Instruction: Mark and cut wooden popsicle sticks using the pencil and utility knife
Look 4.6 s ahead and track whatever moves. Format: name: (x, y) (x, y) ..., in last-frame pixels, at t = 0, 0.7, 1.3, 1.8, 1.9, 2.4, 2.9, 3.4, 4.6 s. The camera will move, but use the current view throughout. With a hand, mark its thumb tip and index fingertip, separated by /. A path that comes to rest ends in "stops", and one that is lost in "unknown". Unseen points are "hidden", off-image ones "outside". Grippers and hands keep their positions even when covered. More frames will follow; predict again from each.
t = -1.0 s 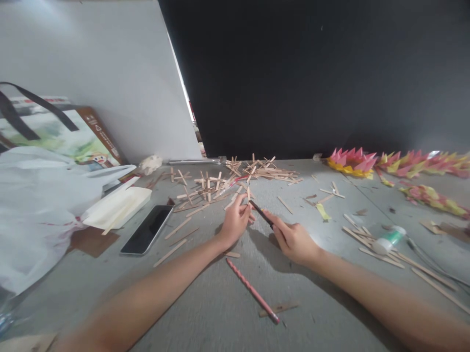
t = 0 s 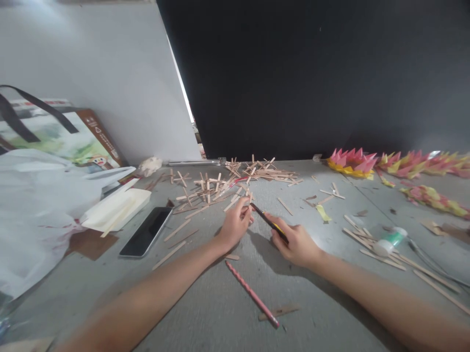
yellow and black utility knife: (270, 223) (268, 221) (270, 222) (270, 222) (269, 221) (269, 217) (271, 212) (269, 211) (276, 204)
wooden popsicle stick: (249, 202) (248, 201) (250, 201) (251, 201) (249, 200) (246, 198) (248, 197) (246, 200) (266, 218)
left hand: (254, 208)/(253, 203) (253, 205)/(248, 203) (254, 207)/(252, 203) (254, 206)/(253, 199) (254, 205)/(252, 199) (246, 203)/(249, 197) (247, 203)/(251, 200) (246, 202)/(251, 195) (269, 218)/(270, 221)
right hand: (274, 233)/(265, 216) (272, 232)/(263, 214) (272, 232)/(264, 215) (272, 231)/(264, 214) (272, 231)/(264, 214) (272, 226)/(264, 210) (275, 220)/(266, 209) (271, 215)/(264, 206) (275, 214)/(275, 210)

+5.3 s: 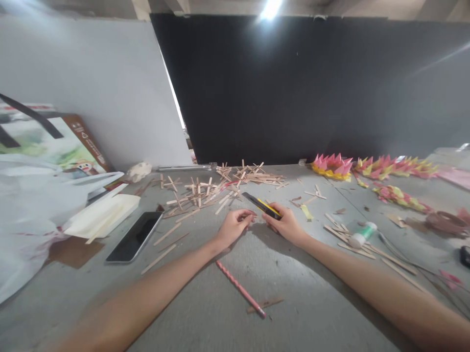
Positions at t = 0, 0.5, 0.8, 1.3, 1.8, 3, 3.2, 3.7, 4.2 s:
yellow and black utility knife: (264, 206) (267, 203) (261, 207) (258, 219) stops
wooden popsicle stick: (253, 216) (248, 214) (255, 214) (256, 213) (257, 219) (260, 229) (260, 229) (259, 231) (257, 225)
left hand: (256, 216)/(256, 218) (252, 211)/(249, 213) (251, 211)/(249, 212) (252, 214)/(252, 216) (254, 214)/(252, 216) (258, 218)/(253, 222) (258, 219)/(254, 223) (257, 220)/(254, 224) (255, 225)/(259, 226)
right hand: (263, 214)/(263, 213) (266, 210)/(267, 209) (267, 210)/(263, 215) (261, 221)/(252, 216) (261, 224)/(255, 220) (260, 226)/(258, 228) (260, 227)/(258, 229) (259, 229)/(260, 231) (260, 230)/(260, 233)

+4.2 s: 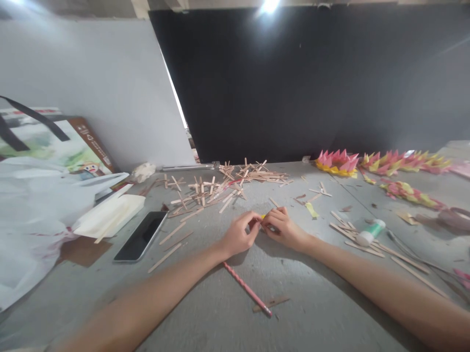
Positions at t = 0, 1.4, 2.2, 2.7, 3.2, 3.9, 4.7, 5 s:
wooden popsicle stick: (261, 223) (264, 222) (264, 214) (263, 215) (268, 217) (268, 216) (264, 211) (265, 209)
left hand: (259, 223)/(263, 224) (260, 227)/(265, 229) (257, 217)/(262, 213) (258, 219)/(263, 215) (263, 226)/(267, 225) (267, 234)/(272, 231) (264, 227)/(267, 226) (263, 226)/(266, 225)
right hand: (265, 228)/(265, 230) (267, 222)/(266, 225) (268, 216)/(266, 218) (266, 217)/(264, 218) (271, 216)/(266, 216) (272, 219)/(268, 216) (271, 215)/(268, 215) (272, 209)/(270, 203)

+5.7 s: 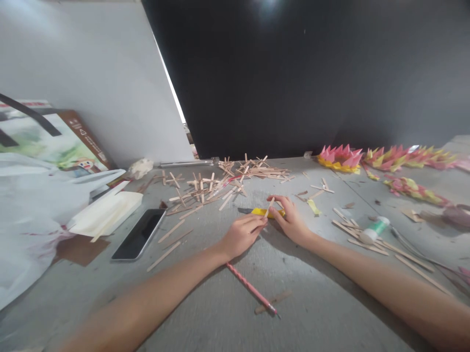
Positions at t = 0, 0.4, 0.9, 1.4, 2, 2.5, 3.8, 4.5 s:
wooden popsicle stick: (269, 208) (269, 208) (270, 208) (269, 210) (268, 215) (268, 215) (265, 214) (262, 218)
left hand: (265, 226)/(271, 225) (265, 226)/(270, 225) (265, 226)/(270, 226) (266, 228)/(271, 228) (263, 225)/(269, 225) (263, 225)/(269, 225) (268, 229)/(269, 211) (266, 228)/(267, 204)
right hand: (271, 208)/(268, 202) (271, 209)/(268, 202) (272, 208)/(270, 205) (272, 208)/(269, 203) (270, 210)/(273, 211) (271, 211)/(271, 213) (268, 218)/(268, 221) (267, 221)/(263, 221)

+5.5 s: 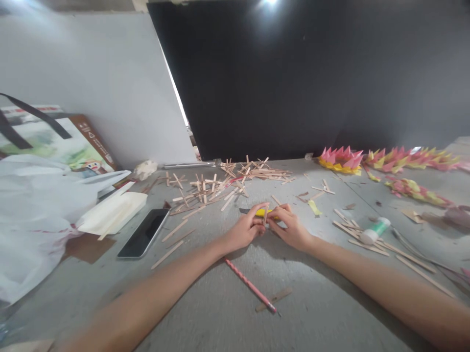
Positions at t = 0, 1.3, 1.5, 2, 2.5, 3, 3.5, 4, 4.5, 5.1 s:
wooden popsicle stick: (265, 218) (266, 230) (266, 230) (266, 229) (264, 223) (260, 222) (260, 226) (258, 229) (244, 209) (237, 205)
left hand: (264, 229)/(268, 206) (265, 220)/(260, 219) (265, 220)/(259, 221) (265, 220)/(259, 222) (262, 216)/(257, 218) (260, 213)/(255, 217) (260, 218)/(256, 220) (260, 221)/(255, 221) (240, 201)/(239, 206) (246, 205)/(238, 202)
right hand: (269, 220)/(267, 222) (268, 227)/(265, 233) (268, 227)/(266, 233) (266, 225)/(265, 227) (267, 223)/(263, 224) (263, 224)/(259, 225) (262, 225)/(263, 230) (259, 230)/(259, 232) (266, 216)/(266, 211) (268, 218)/(267, 208)

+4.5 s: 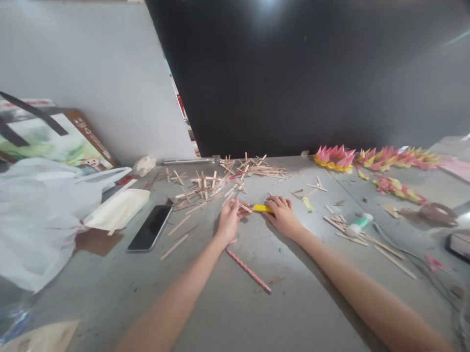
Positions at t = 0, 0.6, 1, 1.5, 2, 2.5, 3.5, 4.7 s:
yellow and black utility knife: (261, 208) (262, 208) (262, 211) (263, 214) (263, 214) (279, 198) (285, 183) (266, 202)
wooden popsicle stick: (244, 207) (237, 203) (240, 204) (241, 203) (240, 203) (251, 212) (254, 217) (255, 218)
left hand: (240, 200)/(238, 204) (245, 204)/(238, 200) (249, 206)/(239, 194) (249, 206)/(239, 193) (248, 205)/(238, 192) (256, 218)/(252, 201) (261, 224)/(254, 212) (262, 225)/(255, 214)
right hand: (263, 213)/(263, 208) (265, 215)/(265, 206) (268, 220)/(259, 209) (269, 222)/(260, 209) (270, 222)/(260, 209) (281, 205)/(272, 203) (283, 185)/(280, 177) (258, 185)/(265, 204)

